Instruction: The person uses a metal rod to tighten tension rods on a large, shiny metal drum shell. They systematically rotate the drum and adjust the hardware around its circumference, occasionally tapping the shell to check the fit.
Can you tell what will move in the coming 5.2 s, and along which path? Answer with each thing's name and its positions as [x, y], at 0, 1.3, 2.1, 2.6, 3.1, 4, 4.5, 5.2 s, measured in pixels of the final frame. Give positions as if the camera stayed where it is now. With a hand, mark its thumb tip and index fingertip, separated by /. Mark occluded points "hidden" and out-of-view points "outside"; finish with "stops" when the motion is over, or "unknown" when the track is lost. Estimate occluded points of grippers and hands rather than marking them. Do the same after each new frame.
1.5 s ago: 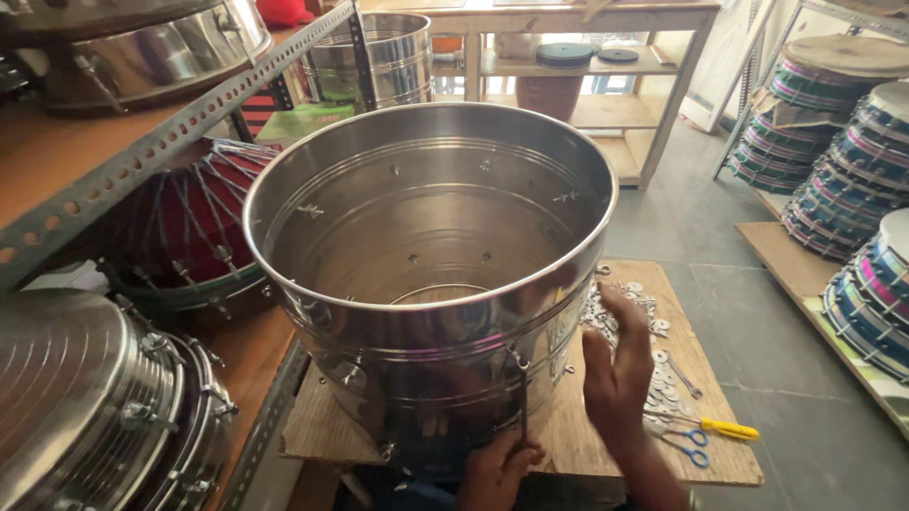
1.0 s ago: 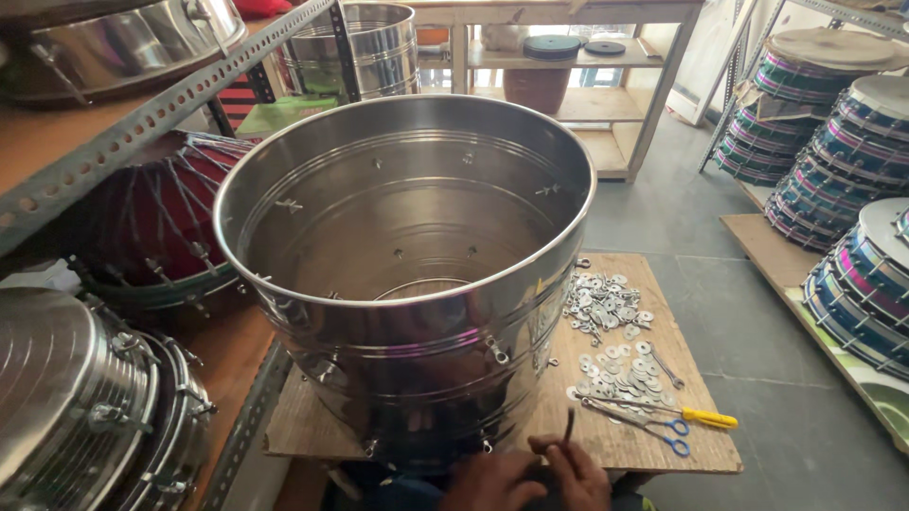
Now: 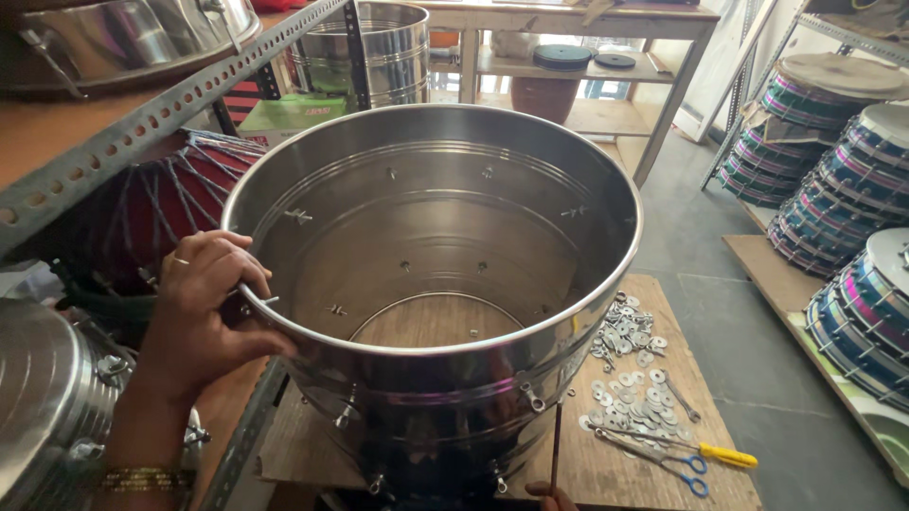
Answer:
large shiny steel drum shell: [430, 295] [432, 302] [439, 309] [440, 314] [442, 311] [433, 312] stops
thin metal rod: [555, 457] [732, 373] [659, 391] [619, 394] [593, 381] [469, 434] [596, 350] [629, 354]
left hand: [299, 356]/[256, 291] [474, 372]/[401, 343] [497, 368]/[413, 348] [502, 372]/[416, 355] [499, 368]/[424, 337] [372, 485]/[380, 451] outside/[429, 480] outside
right hand: [537, 480]/[521, 469] [797, 409]/[787, 384] [775, 415]/[737, 386] [720, 413]/[686, 382] [627, 384]/[614, 370] [461, 492]/[460, 477] [566, 357]/[655, 270] [657, 326]/[716, 291]

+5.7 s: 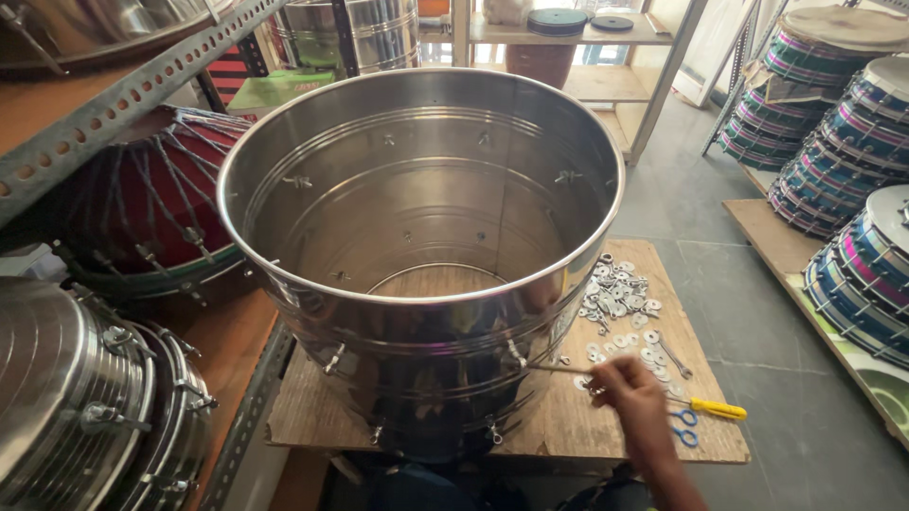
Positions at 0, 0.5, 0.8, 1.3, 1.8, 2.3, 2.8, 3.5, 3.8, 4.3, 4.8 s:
thin metal rod: [571, 369] [510, 399] [513, 392] [485, 408] [433, 373] [505, 315] [548, 314] [739, 255] [617, 362] [538, 414] [605, 340]
left hand: outside/[464, 496] outside/[468, 478] [477, 479]/[470, 438] [430, 473]/[425, 459] [340, 391]/[290, 369] [542, 227]/[500, 213] [647, 197]/[605, 177] [420, 197]/[387, 155] [262, 230]/[276, 222] [248, 230]/[264, 253] [400, 282]/[395, 296]
right hand: [602, 369]/[599, 371] [510, 428]/[498, 440] [494, 438]/[493, 442] [527, 413]/[531, 399] [542, 366]/[539, 347] [516, 395]/[516, 366] [531, 373]/[530, 352] [671, 296]/[659, 291] [589, 401]/[575, 402] [516, 461]/[512, 436] [599, 346]/[585, 347]

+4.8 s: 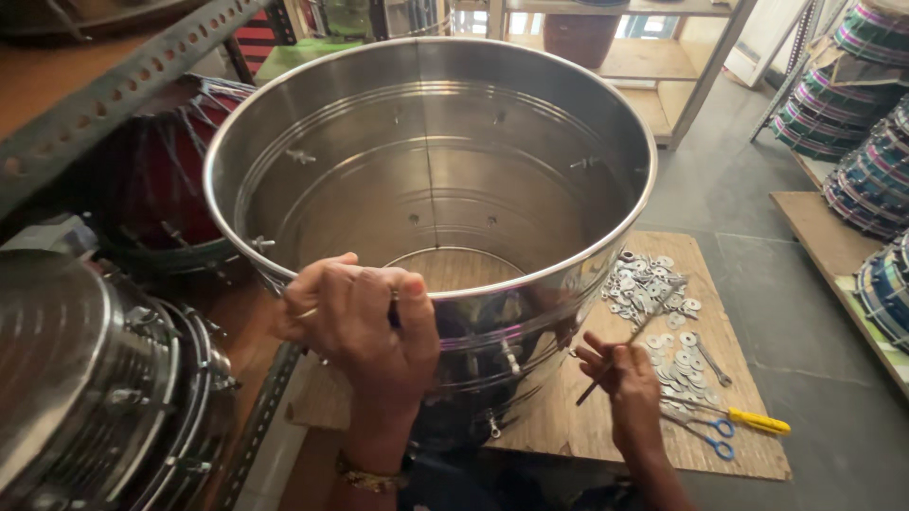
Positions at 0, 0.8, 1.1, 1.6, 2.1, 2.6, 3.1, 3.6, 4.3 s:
thin metal rod: [629, 342] [625, 347] [596, 355] [563, 375] [494, 379] [448, 370] [598, 290] [589, 351] [466, 388]
left hand: [412, 279]/[407, 292] [429, 283]/[419, 284] [428, 286]/[417, 285] [425, 296]/[417, 273] [423, 465]/[422, 419] [404, 380]/[399, 357] [476, 370]/[459, 306] [507, 456]/[504, 420] [397, 434]/[401, 422]
right hand: [622, 348]/[606, 347] [678, 358]/[672, 338] [654, 358]/[646, 341] [550, 388]/[544, 367] [467, 408]/[456, 399] [469, 392]/[480, 352] [577, 291]/[692, 186] [646, 348]/[646, 344] [461, 489]/[460, 473]

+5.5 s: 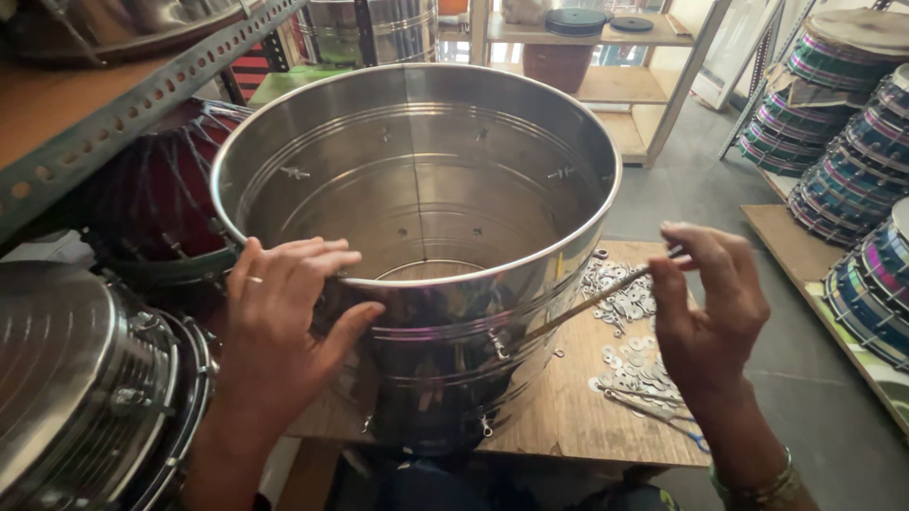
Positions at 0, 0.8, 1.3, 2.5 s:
thin metal rod: [596, 298] [453, 416] [402, 410] [267, 370]
left hand: [377, 307]/[352, 257] [380, 327]/[358, 263] [418, 414]/[391, 343] [336, 339]/[289, 261]
right hand: [653, 255]/[668, 237] [420, 468]/[402, 479] [368, 445]/[320, 459] [301, 417]/[268, 387]

